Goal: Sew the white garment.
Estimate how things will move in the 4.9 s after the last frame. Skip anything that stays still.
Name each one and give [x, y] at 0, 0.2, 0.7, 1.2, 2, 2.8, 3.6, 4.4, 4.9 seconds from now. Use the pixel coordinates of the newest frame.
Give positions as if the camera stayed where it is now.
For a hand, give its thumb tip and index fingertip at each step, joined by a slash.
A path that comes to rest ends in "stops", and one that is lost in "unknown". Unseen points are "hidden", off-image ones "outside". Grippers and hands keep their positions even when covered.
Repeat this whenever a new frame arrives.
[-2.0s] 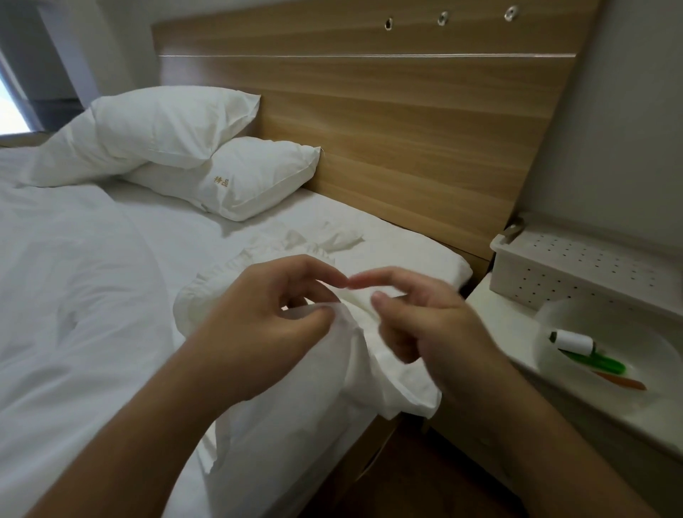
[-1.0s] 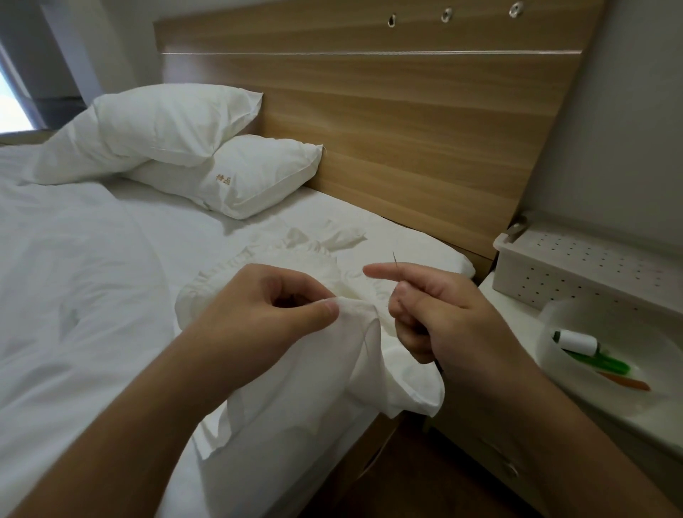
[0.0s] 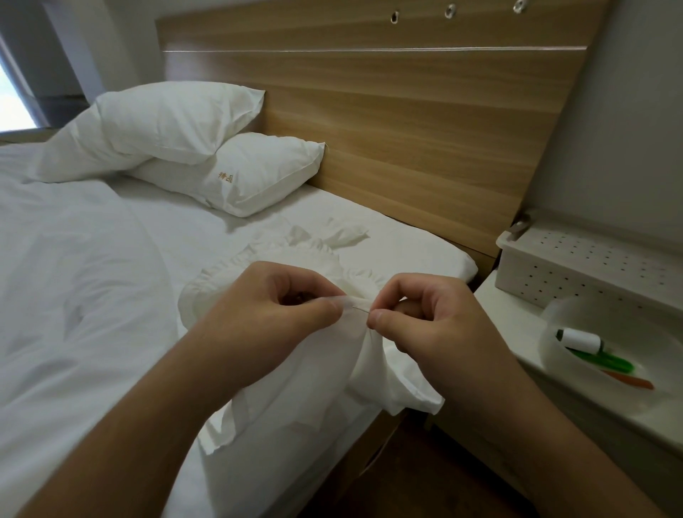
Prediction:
white ruffled garment: [323, 350] [323, 349] [325, 354] [331, 360] [327, 363] [321, 365] [318, 349] [325, 361] [328, 368]
sewing needle with white thread: [364, 310] [366, 311] [368, 313] [368, 315] [369, 322] [369, 324] [357, 307] [356, 314] [426, 297]
left hand: [341, 302]/[355, 307] [341, 299]/[355, 306] [342, 302]/[352, 313] [345, 309]/[354, 319] [344, 312]/[349, 325] [360, 318]/[354, 329] [354, 310]/[352, 321] [366, 323]/[363, 336] [347, 339]/[347, 352]
right hand: [371, 313]/[374, 324] [373, 312]/[361, 281] [369, 313]/[368, 327] [365, 316]/[369, 329] [371, 332]/[374, 336] [370, 334]/[368, 336] [375, 320]/[371, 323] [355, 321]/[358, 315] [423, 251]/[413, 262]

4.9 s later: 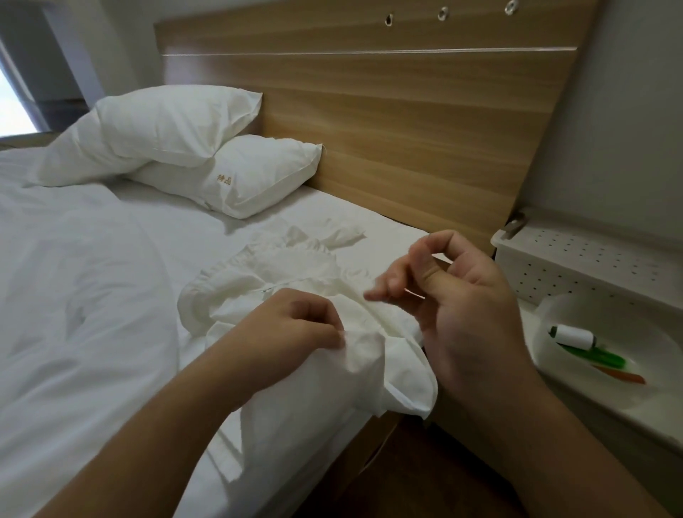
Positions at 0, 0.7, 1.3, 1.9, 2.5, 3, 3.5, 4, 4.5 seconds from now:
white ruffled garment: [323, 365] [330, 369] [325, 366] [326, 362] [318, 348] [323, 351] [321, 353] [317, 346] [317, 345]
sewing needle with white thread: [416, 295] [416, 288] hidden hidden hidden [381, 317] [401, 310] [401, 290] [355, 306]
left hand: [342, 337]/[341, 349] [367, 325]/[370, 336] [360, 319]/[363, 331] [351, 319]/[353, 332] [325, 310]/[342, 301] [335, 311]/[345, 288] [340, 308]/[346, 314] [335, 302]/[342, 310] [335, 302]/[346, 311]
right hand: [413, 250]/[404, 261] [393, 287]/[397, 291] [351, 326]/[350, 325] [409, 284]/[409, 294] [444, 277]/[438, 290] [346, 310]/[342, 297] [361, 306]/[366, 307] [380, 297]/[378, 300] [356, 312]/[362, 315]

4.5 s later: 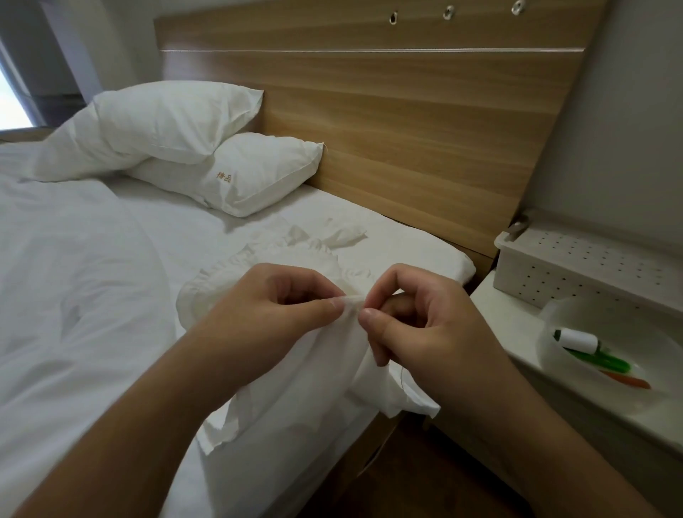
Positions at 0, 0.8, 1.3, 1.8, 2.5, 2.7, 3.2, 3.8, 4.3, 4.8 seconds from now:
white ruffled garment: [322, 348] [321, 351] [321, 353] [327, 360] [330, 362] [331, 365] [331, 365] [326, 358] [323, 360] [323, 363]
sewing needle with white thread: [362, 308] [361, 311] [360, 313] [380, 314] [384, 317] [385, 320] [385, 323] [365, 323] stops
left hand: [341, 303]/[352, 313] [344, 303]/[356, 313] [342, 305]/[356, 314] [345, 310]/[358, 321] [346, 314]/[351, 326] [350, 318]/[354, 331] [349, 321]/[357, 333] [341, 314]/[347, 321] [345, 312]/[347, 322] [357, 311]/[356, 320]
right hand: [363, 314]/[368, 317] [368, 315]/[371, 314] [365, 310]/[367, 299] [369, 321]/[371, 329] [363, 323]/[369, 330] [363, 324]/[369, 331] [360, 325]/[366, 334] [364, 330]/[371, 335] [365, 339]/[372, 336] [366, 328]/[373, 336]

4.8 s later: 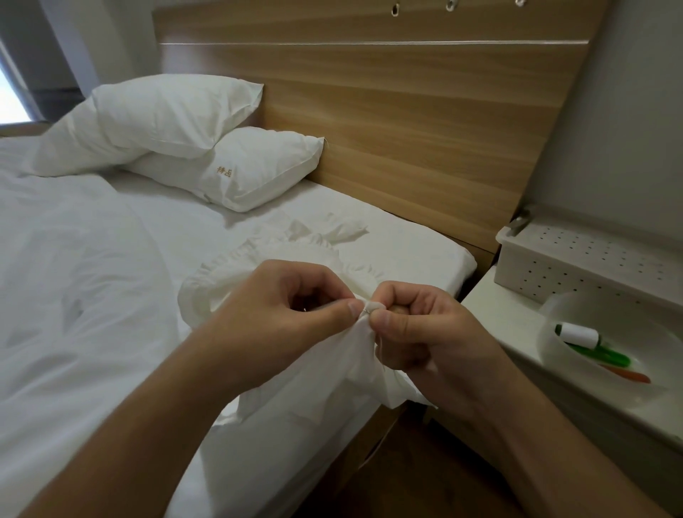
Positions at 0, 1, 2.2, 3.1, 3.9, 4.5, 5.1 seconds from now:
white ruffled garment: [326, 356] [323, 347] [321, 347] [327, 352] [317, 333] [325, 337] [329, 347]
sewing needle with white thread: [370, 314] [366, 304] [367, 307] [366, 299] [363, 286] [357, 283] [339, 273]
left hand: [360, 304]/[359, 313] [353, 304]/[356, 318] [353, 303]/[352, 320] [364, 297]/[375, 313] [344, 278]/[351, 295] [349, 280]/[355, 306] [362, 289]/[366, 313]
right hand: [369, 321]/[376, 329] [367, 309]/[363, 319] [370, 316]/[370, 324] [366, 298]/[370, 296] [381, 304]/[380, 313] [376, 296]/[373, 305] [369, 303]/[365, 311]

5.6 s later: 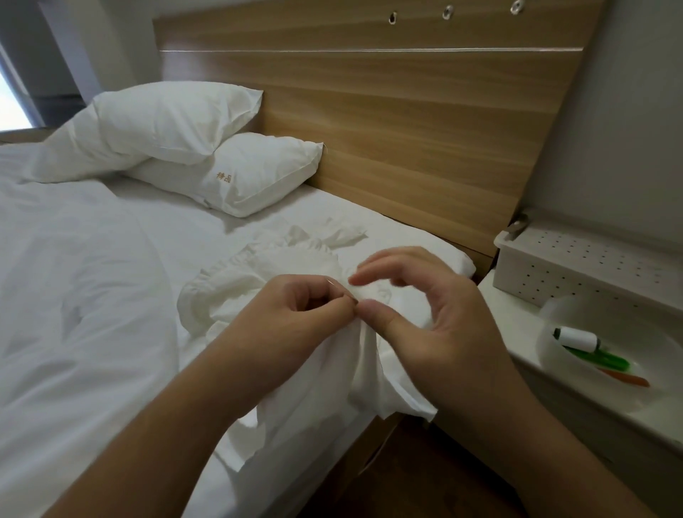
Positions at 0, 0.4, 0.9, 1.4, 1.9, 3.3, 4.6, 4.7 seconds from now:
white ruffled garment: [329, 355] [334, 369] [326, 411] [337, 384] [336, 381] [327, 358] [322, 353] [322, 353]
sewing needle with white thread: [346, 290] [361, 311] [399, 278] [426, 276] [426, 279] hidden [398, 269] [389, 268]
left hand: [366, 298]/[368, 321] [368, 323]/[369, 339] [363, 335]/[360, 349] [369, 322]/[384, 330] [375, 334]/[378, 351] [342, 309]/[357, 289] [348, 306]/[356, 315] [349, 307]/[357, 314]
right hand: [362, 303]/[355, 285] [367, 312]/[360, 319] [395, 283]/[376, 290] [392, 305]/[395, 269] [407, 283]/[404, 312] [356, 311]/[345, 318] [395, 303]/[380, 288] [395, 297]/[382, 292]

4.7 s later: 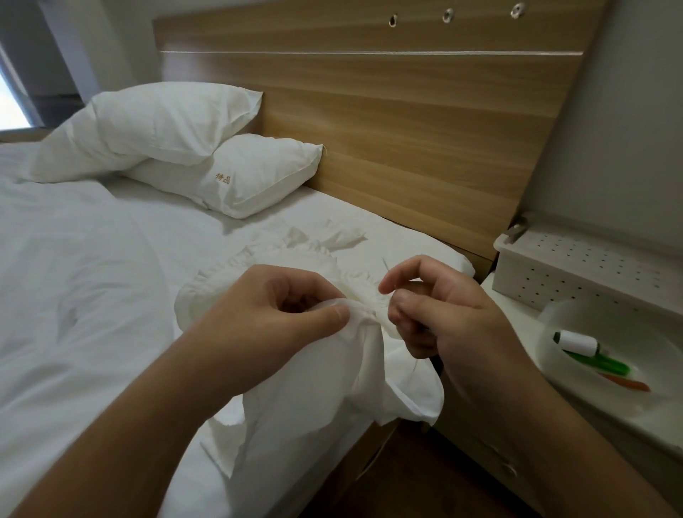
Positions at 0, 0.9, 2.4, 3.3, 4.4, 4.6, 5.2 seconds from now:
white ruffled garment: [320, 357] [320, 367] [316, 355] [319, 359] [332, 370] [327, 366] [321, 364]
sewing needle with white thread: [388, 271] [400, 293] [359, 312] [361, 313] [402, 336] [391, 331] [361, 319]
left hand: [348, 310]/[356, 317] [350, 326]/[349, 322] [345, 309]/[356, 314] [350, 308]/[363, 319] [352, 316]/[358, 329] [348, 311]/[352, 323] [345, 310]/[349, 324]
right hand: [394, 301]/[382, 296] [357, 320]/[364, 319] [367, 308]/[381, 336] [360, 310]/[352, 325] [359, 321]/[369, 341] [358, 316]/[355, 328] [368, 320]/[371, 336]

